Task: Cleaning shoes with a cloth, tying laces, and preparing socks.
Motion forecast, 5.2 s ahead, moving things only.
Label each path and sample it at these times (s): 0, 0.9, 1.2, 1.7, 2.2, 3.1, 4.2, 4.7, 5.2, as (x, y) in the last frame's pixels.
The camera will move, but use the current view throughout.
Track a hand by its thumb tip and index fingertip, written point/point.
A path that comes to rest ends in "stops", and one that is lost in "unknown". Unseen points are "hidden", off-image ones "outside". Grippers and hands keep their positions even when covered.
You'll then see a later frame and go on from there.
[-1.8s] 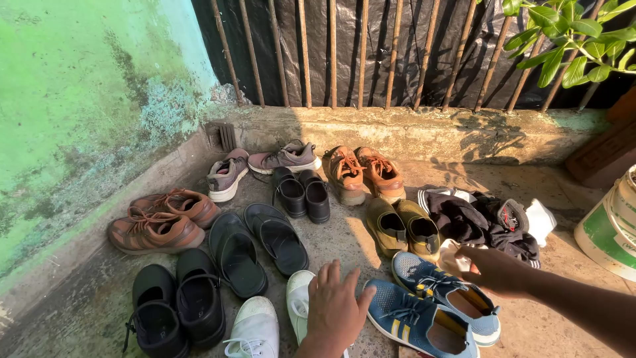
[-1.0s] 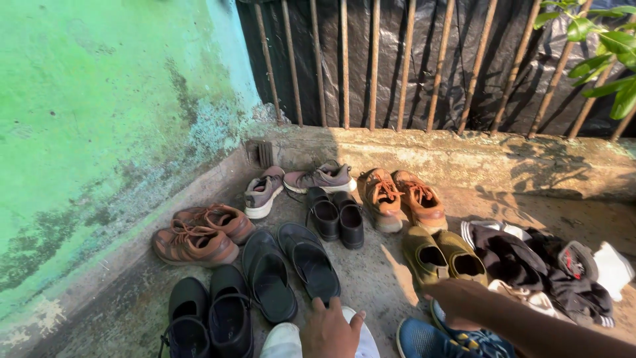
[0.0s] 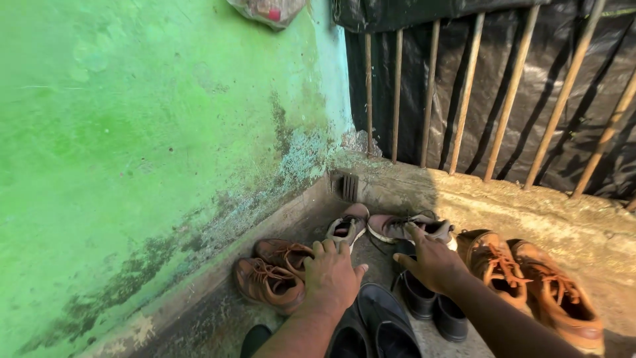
mauve-grey sneaker with black laces: (405, 229) (416, 227) (417, 227) (441, 226) (484, 267) (512, 357) outside outside outside
mauve-grey sneaker with black laces: (348, 227) (356, 228) (354, 226) (353, 232) (401, 238) (357, 356) outside outside outside
left hand: (365, 269)/(340, 247) (350, 256)/(346, 254) (347, 254)/(345, 252) (348, 246)/(349, 246) (408, 257)/(400, 242) outside outside outside outside
right hand: (396, 257)/(412, 223) (421, 241)/(422, 233) (429, 244)/(427, 231) (464, 231)/(446, 212) (499, 282)/(499, 239) outside/(527, 328) outside outside unknown

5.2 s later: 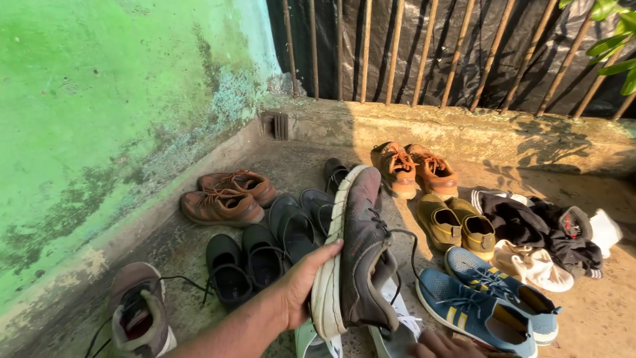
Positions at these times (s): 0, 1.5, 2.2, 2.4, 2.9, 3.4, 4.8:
mauve-grey sneaker with black laces: (355, 254) (360, 301) (312, 309) (292, 315) (275, 350) (255, 339) (242, 305)
patterned cream cleaning cloth: hidden outside (446, 353) (379, 254) (235, 349) (291, 264) (268, 304)
blue sneaker with yellow stripes: (472, 313) (487, 320) (459, 317) stops
blue sneaker with yellow stripes: (500, 288) (501, 286) (478, 280) stops
left hand: (338, 244)/(367, 266) (342, 290)/(353, 290) (300, 299)/(319, 312) (283, 307)/(290, 311) outside/(262, 353) (242, 331)/(254, 323) (224, 300)/(252, 318)

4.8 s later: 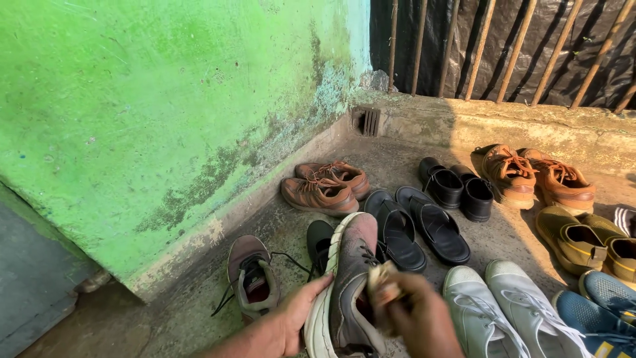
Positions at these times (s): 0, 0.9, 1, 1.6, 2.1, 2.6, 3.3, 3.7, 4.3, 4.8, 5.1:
mauve-grey sneaker with black laces: (346, 283) (343, 295) (343, 299) (378, 318) (365, 351) outside (372, 290) (363, 275) (366, 256) (363, 241) (368, 237)
patterned cream cleaning cloth: (383, 286) (409, 306) (396, 305) (394, 333) (395, 301) (355, 322) (357, 287) (391, 235) (351, 280) (328, 323) (359, 265)
left hand: (330, 276)/(355, 297) (326, 289)/(347, 305) (328, 292)/(352, 313) outside/(361, 332) outside/(322, 341) (338, 324)/(346, 341) (339, 276)/(353, 281) (339, 253)/(351, 256) (330, 241)/(345, 250) (332, 227)/(348, 237) (338, 226)/(355, 235)
right hand: (382, 305)/(379, 287) (409, 303)/(394, 303) (403, 305)/(395, 302) (386, 351)/(401, 312) (390, 321)/(395, 299) (372, 338)/(365, 314) (377, 302)/(369, 289) (393, 265)/(390, 247) (359, 304)/(360, 280) (352, 320)/(348, 299) (370, 286)/(369, 263)

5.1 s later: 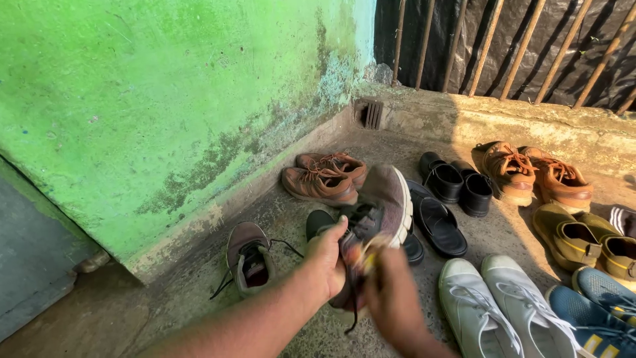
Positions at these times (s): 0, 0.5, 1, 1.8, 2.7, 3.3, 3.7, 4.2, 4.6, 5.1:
mauve-grey sneaker with black laces: (373, 229) (376, 234) (368, 254) (359, 273) (356, 282) (358, 293) (355, 310) (389, 310) (388, 324) (389, 328)
patterned cream cleaning cloth: (365, 256) (359, 271) (425, 211) (409, 241) (390, 226) (379, 231) (448, 284) (502, 284) (477, 299) (470, 311)
left hand: (343, 217)/(359, 227) (350, 224)/(363, 235) (363, 271)/(352, 243) (357, 290)/(355, 253) (352, 318)/(364, 313) (360, 297)/(354, 283) (345, 284)/(335, 279) (355, 308)/(362, 310) (356, 324)/(364, 338) (365, 314)/(357, 320)
right hand: (374, 277)/(374, 255) (378, 281)/(375, 257) (416, 245)/(414, 225) (406, 258)/(393, 244) (391, 249)/(377, 234) (380, 263)/(365, 238) (440, 285)/(427, 276) (479, 278)/(481, 272) (451, 311)/(453, 282) outside/(397, 334)

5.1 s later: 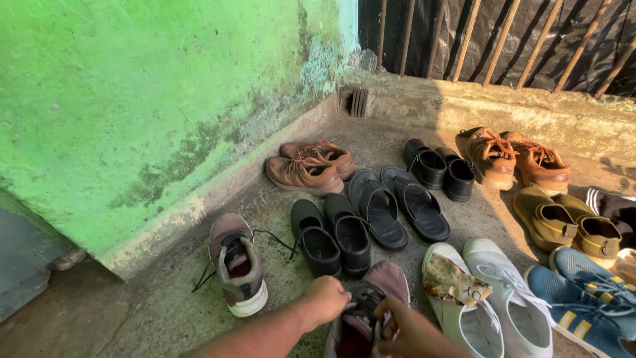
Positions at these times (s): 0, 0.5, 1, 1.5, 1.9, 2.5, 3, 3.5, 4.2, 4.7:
mauve-grey sneaker with black laces: (370, 310) (370, 310) (370, 313) (372, 332) (368, 325) (371, 329) (373, 328) (369, 321) (374, 321) (376, 319)
left hand: (346, 298)/(339, 305) (333, 281)/(328, 291) (354, 310)/(348, 315) (375, 297)/(382, 297) (371, 279)/(372, 279) (369, 281)/(363, 283) (355, 290)/(353, 293) (365, 339)/(347, 317) (357, 319)/(356, 315) (344, 307)/(348, 307)
right hand: (378, 348)/(377, 317) (390, 263)/(389, 259) (393, 255)/(393, 253) (382, 240)/(375, 228) (375, 289)/(381, 281) (378, 286)/(379, 290) (401, 284)/(403, 285) (383, 332)/(382, 317) (391, 313)/(394, 315) (401, 308)/(403, 311)

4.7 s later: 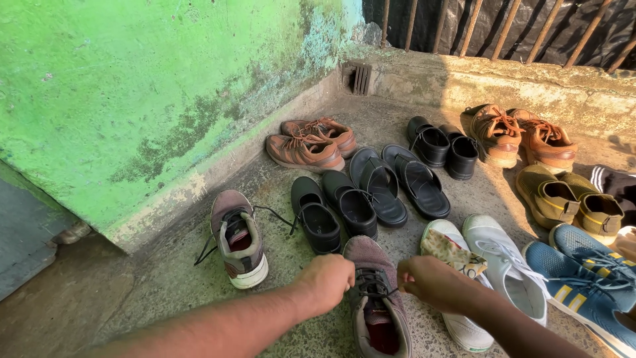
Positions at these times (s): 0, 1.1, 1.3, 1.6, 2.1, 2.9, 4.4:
left hand: (345, 287)/(349, 286) (367, 275)/(373, 269) (366, 276)/(372, 265) (354, 281)/(360, 282) (370, 268)/(371, 275) (375, 280)/(367, 290) (343, 290)/(338, 290)
right hand: (402, 288)/(403, 291) (371, 283)/(377, 284) (372, 284)/(378, 281) (392, 278)/(387, 279) (383, 276)/(374, 274) (372, 279)/(371, 276) (408, 284)/(407, 287)

